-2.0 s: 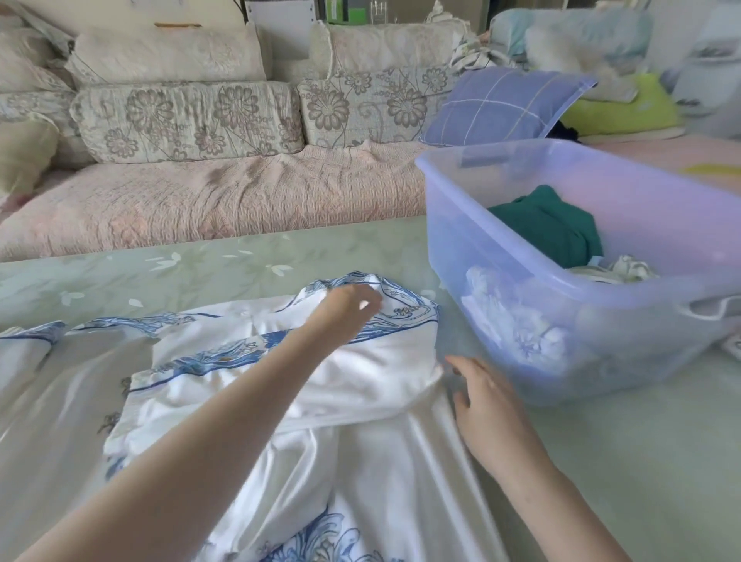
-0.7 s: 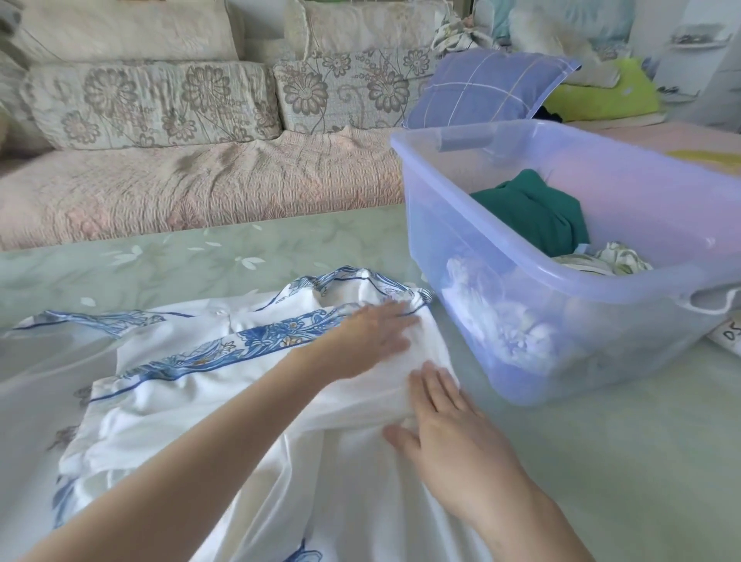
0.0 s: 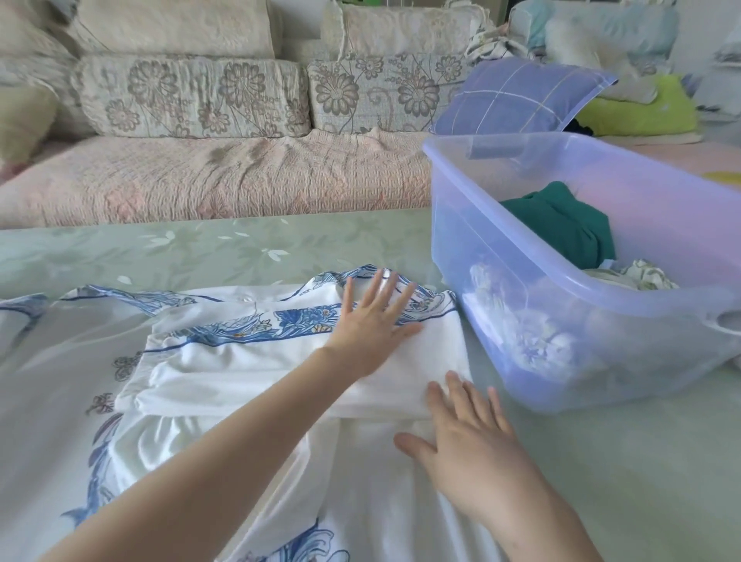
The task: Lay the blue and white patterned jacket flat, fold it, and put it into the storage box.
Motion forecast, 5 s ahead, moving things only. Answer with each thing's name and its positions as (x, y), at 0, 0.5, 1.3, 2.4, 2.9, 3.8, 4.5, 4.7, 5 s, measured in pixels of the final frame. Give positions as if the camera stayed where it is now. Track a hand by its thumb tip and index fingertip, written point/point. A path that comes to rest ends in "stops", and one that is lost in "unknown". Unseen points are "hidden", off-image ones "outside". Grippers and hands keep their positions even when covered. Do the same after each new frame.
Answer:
blue and white patterned jacket: (295, 446) (295, 446) (295, 446) (69, 525) (204, 457) (212, 448) (263, 435) (280, 428) (237, 438)
left hand: (416, 321)/(410, 277) (186, 412)/(207, 345) outside outside outside outside/(15, 431) (67, 449)/(91, 385) (72, 440)/(101, 405) outside
right hand: (391, 416)/(427, 358) (364, 408)/(389, 360) outside outside (103, 332)/(92, 303) (295, 341)/(277, 339) (255, 289)/(274, 278) (352, 333)/(392, 302) (236, 328)/(229, 317)

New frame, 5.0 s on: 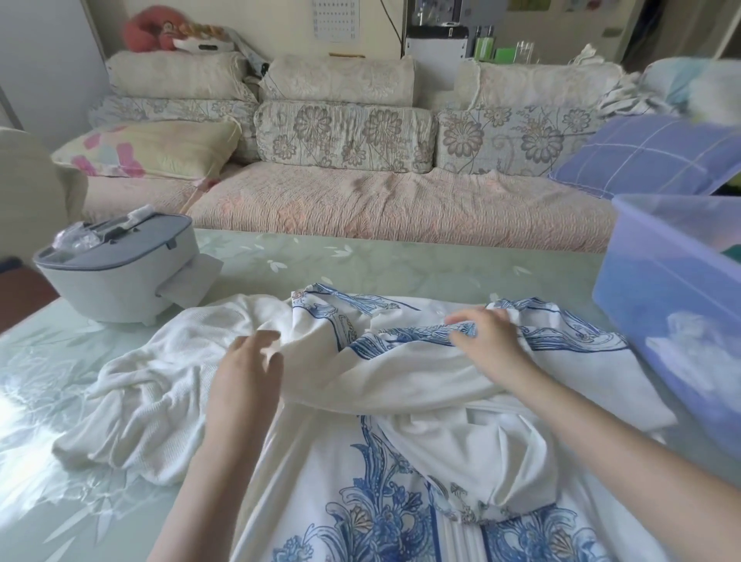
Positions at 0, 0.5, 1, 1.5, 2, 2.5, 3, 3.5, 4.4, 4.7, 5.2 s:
blue and white patterned jacket: (434, 423) (413, 425) (409, 420) (438, 423) (436, 421) (439, 421) (440, 423) (441, 430) (437, 437) (511, 433) (524, 439)
left hand: (273, 354)/(281, 338) (299, 383)/(277, 352) (280, 370)/(280, 329) (301, 373)/(336, 348) (315, 382)/(338, 352) (378, 374)/(366, 341) (360, 369)/(351, 344) (288, 412)/(266, 405) (300, 430)/(319, 402) (461, 469)/(454, 399) (456, 433)/(438, 405)
right hand: (454, 332)/(445, 322) (308, 306)/(321, 307) (334, 278)/(338, 270) (492, 340)/(527, 349) (559, 369)/(570, 364) (509, 378)/(517, 342) (522, 384)/(530, 348) (354, 342)/(359, 340) (328, 313)/(330, 297) (433, 315)/(442, 276) (420, 328)/(432, 291)

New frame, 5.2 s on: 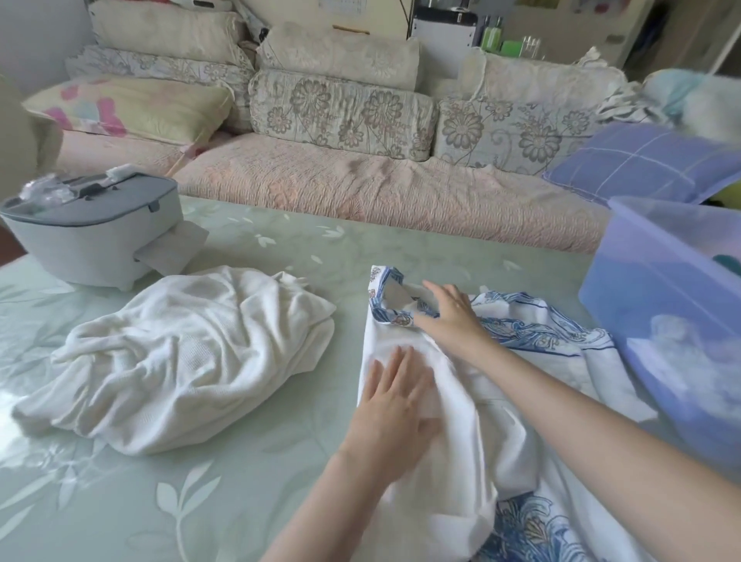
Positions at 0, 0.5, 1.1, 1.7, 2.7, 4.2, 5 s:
blue and white patterned jacket: (504, 429) (503, 418) (500, 435) (521, 498) (543, 521) (552, 504) (532, 492)
left hand: (440, 420)/(423, 391) (460, 429)/(443, 366) (450, 430)/(434, 377) outside outside (473, 473)/(467, 480) (499, 397)/(495, 386)
right hand: (410, 313)/(425, 278) (445, 275)/(446, 290) (425, 313)/(429, 290) (439, 474)/(472, 428) outside/(486, 488) outside (646, 493)/(644, 489)

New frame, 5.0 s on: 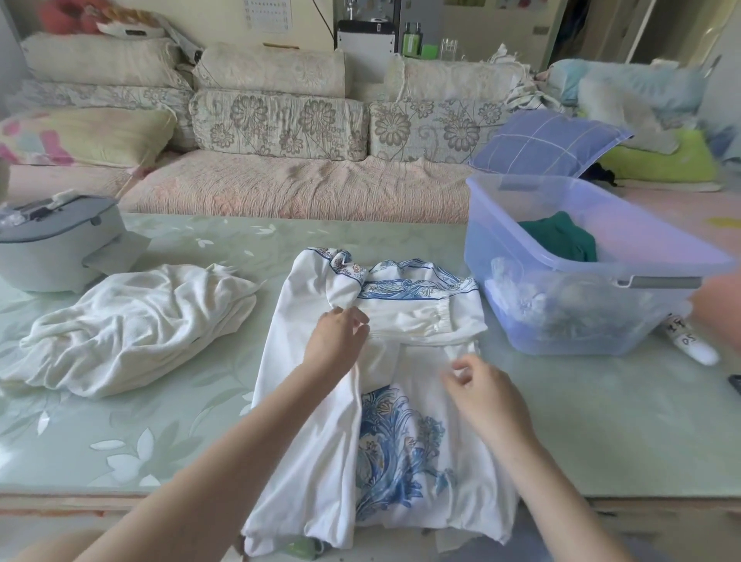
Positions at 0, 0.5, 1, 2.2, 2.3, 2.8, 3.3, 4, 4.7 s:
blue and white patterned jacket: (382, 382) (364, 357) (360, 352) (337, 367) (333, 368) (337, 371) (345, 365) (334, 378) (331, 385)
left hand: (362, 325)/(365, 320) (489, 287)/(465, 285) (489, 300)/(456, 289) (353, 264)/(356, 264) (349, 275)/(350, 263) (358, 278)/(347, 267) (342, 287)/(359, 268) (308, 392)/(321, 373) (321, 471)/(324, 426)
right hand: (442, 365)/(449, 366) (467, 399)/(507, 417) (469, 395)/(497, 407) (360, 422)/(341, 398) (361, 427)/(334, 407) (354, 403)/(342, 380) (346, 402)/(344, 370) (352, 431)/(336, 391) (388, 516)/(374, 500)

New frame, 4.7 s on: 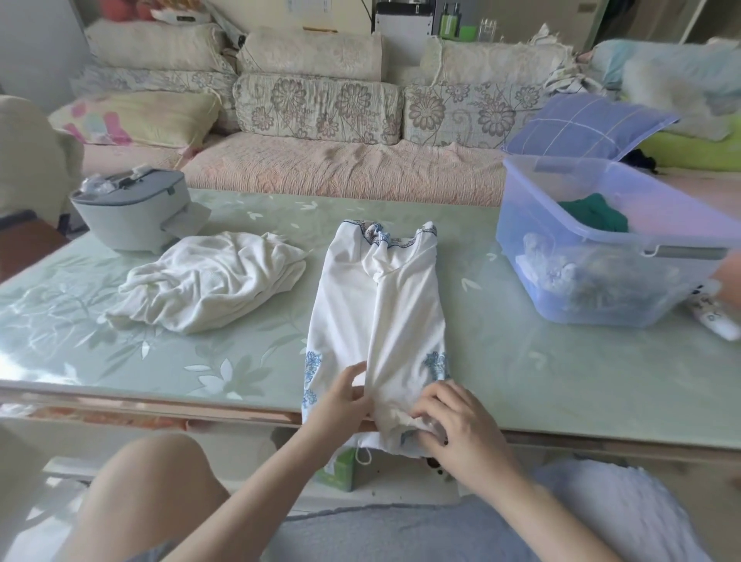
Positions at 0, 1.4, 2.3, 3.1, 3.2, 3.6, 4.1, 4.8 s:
blue and white patterned jacket: (379, 330) (376, 341) (378, 325) (376, 321) (376, 322) (376, 307) (379, 331) (376, 328)
left hand: (369, 399)/(371, 365) (316, 417)/(354, 416) (315, 350)/(306, 324) (317, 387)/(346, 351) (312, 389)/(344, 348) (314, 343)/(313, 345) (314, 323)/(307, 320) (323, 368)/(335, 339)
right hand: (426, 436)/(416, 420) (440, 412)/(391, 413) (425, 355)/(440, 323) (430, 404)/(408, 361) (437, 402)/(409, 365) (447, 359)/(437, 363) (442, 348)/(452, 341) (433, 383)/(420, 342)

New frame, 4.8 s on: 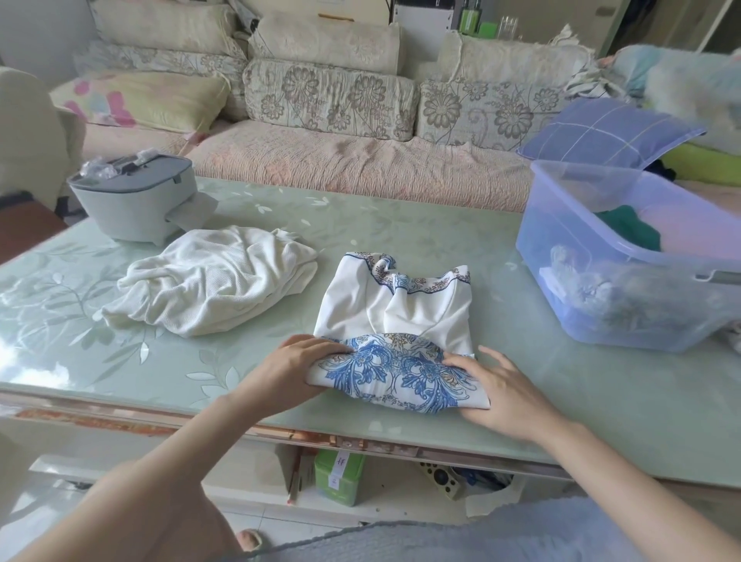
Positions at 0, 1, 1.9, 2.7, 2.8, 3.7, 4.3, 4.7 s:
blue and white patterned jacket: (396, 342) (388, 373) (391, 375) (387, 372) (385, 373) (396, 366) (498, 306) (654, 150)
left hand: (338, 383)/(351, 351) (328, 334)/(307, 325) (342, 363)/(331, 339) (308, 349)/(326, 354) (310, 355)/(333, 359) (364, 367)/(362, 323) (460, 304)/(458, 248) (608, 153)/(589, 92)
right hand: (456, 405)/(442, 359) (443, 350)/(459, 358) (436, 402)/(460, 330) (427, 361)/(458, 320) (421, 386)/(438, 326) (437, 378)/(437, 324) (548, 319)/(545, 252) (708, 156)/(702, 82)

